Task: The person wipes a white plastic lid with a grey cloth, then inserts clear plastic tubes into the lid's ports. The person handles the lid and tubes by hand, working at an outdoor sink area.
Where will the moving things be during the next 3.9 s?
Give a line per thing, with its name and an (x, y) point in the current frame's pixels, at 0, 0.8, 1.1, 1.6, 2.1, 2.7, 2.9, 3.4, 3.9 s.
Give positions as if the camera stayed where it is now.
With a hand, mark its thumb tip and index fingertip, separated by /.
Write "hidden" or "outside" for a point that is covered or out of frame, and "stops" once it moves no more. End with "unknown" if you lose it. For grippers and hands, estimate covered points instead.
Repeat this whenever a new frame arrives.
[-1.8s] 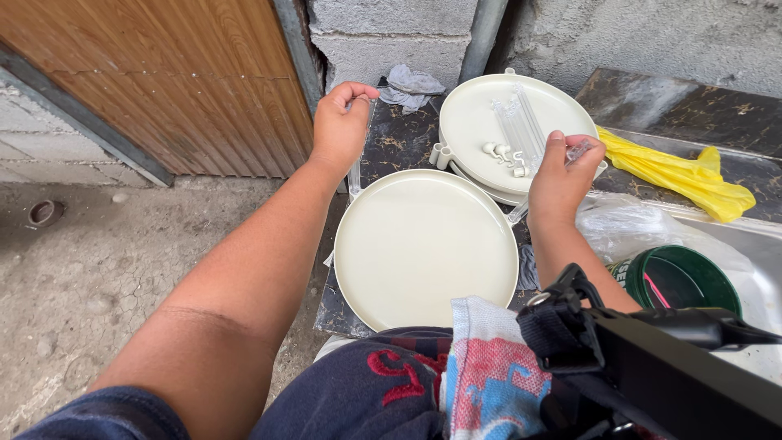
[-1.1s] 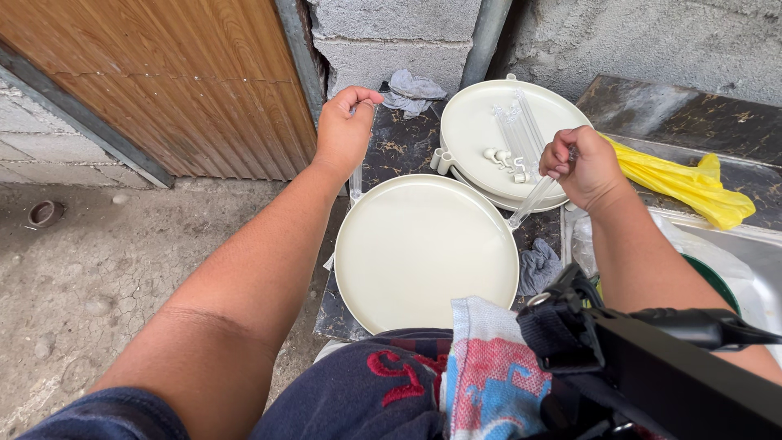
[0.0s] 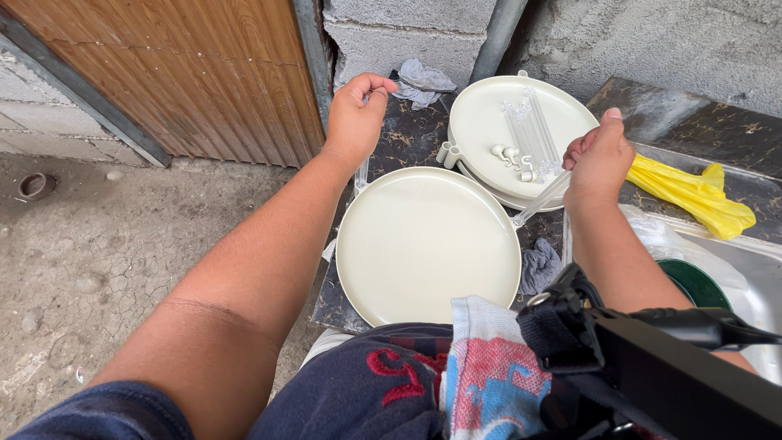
right hand: (616, 111)/(596, 145) (633, 135)/(621, 135) (629, 112)/(599, 152) (601, 119)/(582, 134) (610, 120)/(584, 144) (600, 115)/(589, 135) (630, 127)/(627, 126) (630, 110)/(591, 144) (569, 106)/(580, 147)

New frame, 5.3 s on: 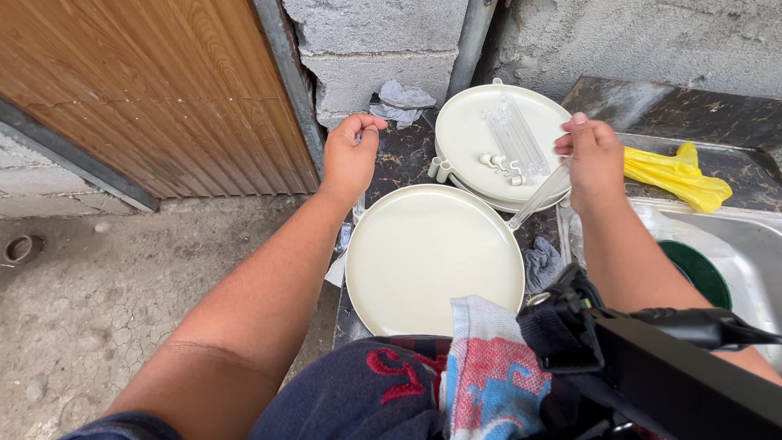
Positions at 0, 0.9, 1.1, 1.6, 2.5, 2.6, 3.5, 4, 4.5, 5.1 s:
round white plastic lid with ports: (434, 265) (442, 263) (440, 264) (421, 262) (402, 264) stops
clear plastic tube: (359, 178) (368, 176) (364, 174) (348, 174) (327, 172) stops
clear plastic tube: (545, 192) (553, 192) (551, 191) (525, 194) (513, 186) (506, 189) (508, 182) (501, 189) (498, 186) (504, 184)
left hand: (374, 130)/(382, 127) (386, 124)/(398, 125) (381, 124)/(394, 125) (360, 125)/(372, 127) (330, 119)/(343, 120) stops
right hand: (579, 120)/(567, 132) (589, 103)/(577, 136) (577, 112)/(574, 135) (570, 126)/(551, 146) (545, 121)/(555, 121) (525, 129)/(536, 126) (514, 121)/(519, 110) (526, 114)/(521, 127) (507, 135)/(496, 137) (544, 131)/(520, 145)

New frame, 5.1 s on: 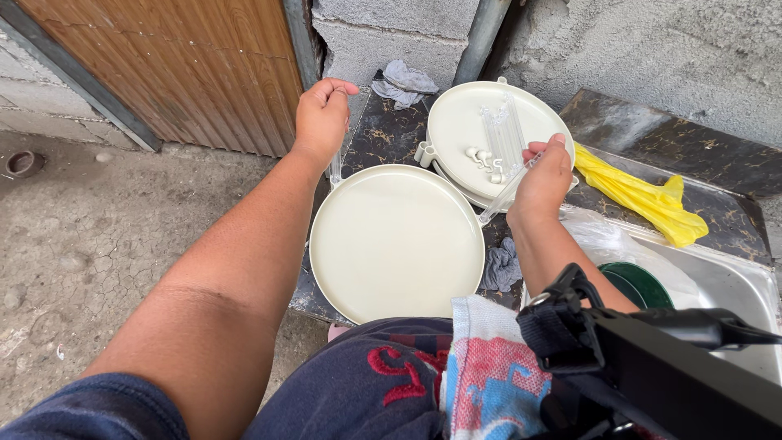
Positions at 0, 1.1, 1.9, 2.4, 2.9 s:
round white plastic lid with ports: (396, 246) (400, 243) (338, 184) (359, 200) (360, 213)
clear plastic tube: (334, 142) (325, 142) (213, 156) (260, 205) (260, 230)
clear plastic tube: (511, 187) (512, 178) (354, 54) (349, 72) (345, 89)
left hand: (343, 89)/(356, 93) (331, 91)/(343, 87) (167, 63)/(172, 69) (247, 158)/(255, 154) (250, 183)/(265, 176)
right hand: (561, 139)/(535, 149) (552, 113)/(526, 130) (491, 116)/(479, 126) (509, 164)/(512, 164) (521, 184)/(520, 168)

